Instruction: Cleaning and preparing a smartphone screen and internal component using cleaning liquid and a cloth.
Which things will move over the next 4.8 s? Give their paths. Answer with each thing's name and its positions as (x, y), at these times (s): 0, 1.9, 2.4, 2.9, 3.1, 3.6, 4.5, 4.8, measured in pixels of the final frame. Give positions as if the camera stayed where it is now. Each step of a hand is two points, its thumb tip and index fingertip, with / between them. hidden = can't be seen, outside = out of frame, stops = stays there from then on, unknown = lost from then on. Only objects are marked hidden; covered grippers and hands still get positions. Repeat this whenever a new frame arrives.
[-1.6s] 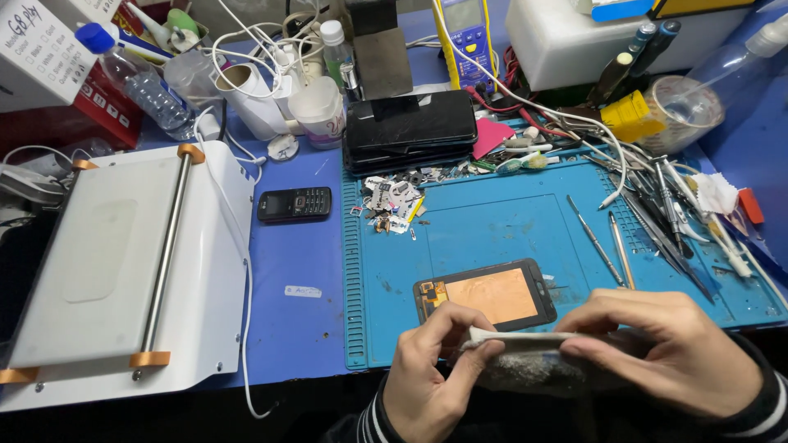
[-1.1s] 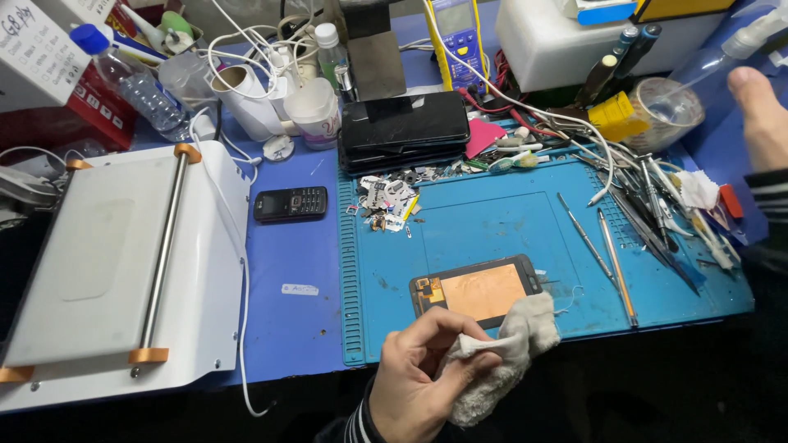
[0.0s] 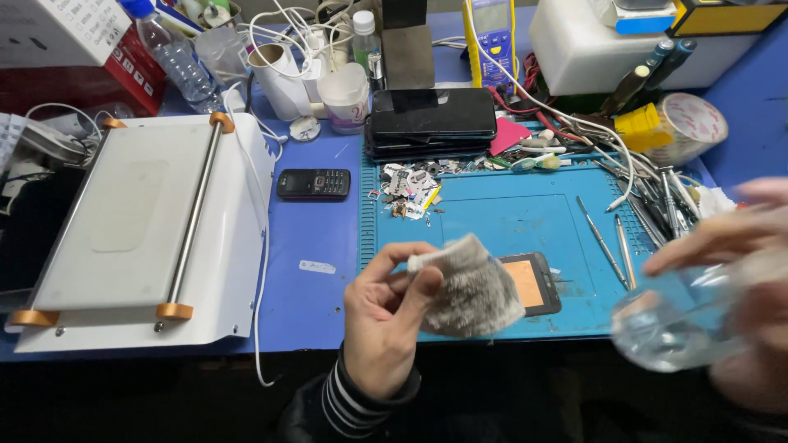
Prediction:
grey-white cleaning cloth: (468, 290) (459, 265) (471, 275) (482, 287) (506, 306) (511, 331) (519, 298) (546, 299)
clear plastic spray bottle: (683, 317) hidden (735, 88) stops
left hand: (441, 279)/(441, 258) (429, 270)/(435, 234) (444, 277)/(450, 245) (471, 276)/(475, 253) (497, 294)/(499, 266) (482, 280)/(486, 261) (515, 315)/(498, 293) (531, 342)/(527, 314)

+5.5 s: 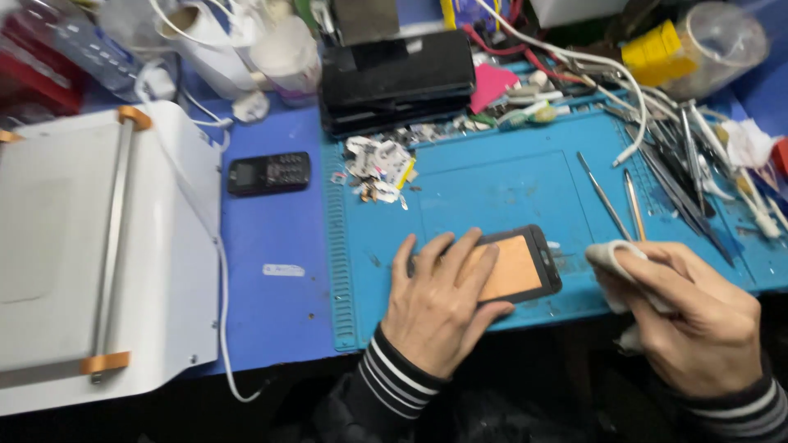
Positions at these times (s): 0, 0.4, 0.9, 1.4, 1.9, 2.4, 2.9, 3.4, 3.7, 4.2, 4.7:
grey-white cleaning cloth: (622, 273) (624, 272) (588, 267) (542, 238) (532, 220) (528, 221) (528, 220) (528, 225) (538, 245) (529, 230) (523, 220)
smartphone screen with copper-coloured back: (483, 268) (490, 259) (481, 248) (470, 249) (467, 248) (459, 269) stops
left hand: (510, 304)/(489, 245) (508, 300)/(488, 246) (520, 286)/(497, 234) (523, 283)/(496, 226) (521, 284)/(496, 226) (521, 293)/(498, 233) stops
right hand: (614, 289)/(609, 252) (633, 291)/(610, 253) (615, 299)/(578, 251) (557, 251)/(539, 226) (544, 235)/(529, 212) (552, 254)/(530, 213) (552, 249)/(534, 215) (550, 260)/(536, 224) (560, 272)/(546, 241) (551, 257)/(532, 223) (543, 251)/(525, 219)

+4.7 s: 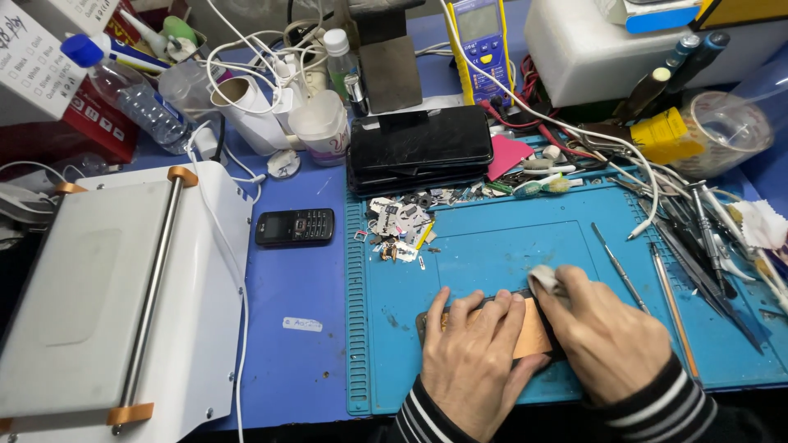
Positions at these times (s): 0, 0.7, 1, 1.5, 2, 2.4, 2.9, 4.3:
grey-white cleaning cloth: (544, 279) (581, 352) (546, 278) (558, 306) (572, 344) (561, 313) (576, 347) (555, 299)
right hand: (565, 312)/(546, 279) (610, 378)/(575, 342) (570, 314)/(545, 281) (588, 341)/(558, 303) (598, 372)/(568, 332) (583, 343)/(557, 303) (602, 372)/(571, 334) (581, 339)/(554, 302)

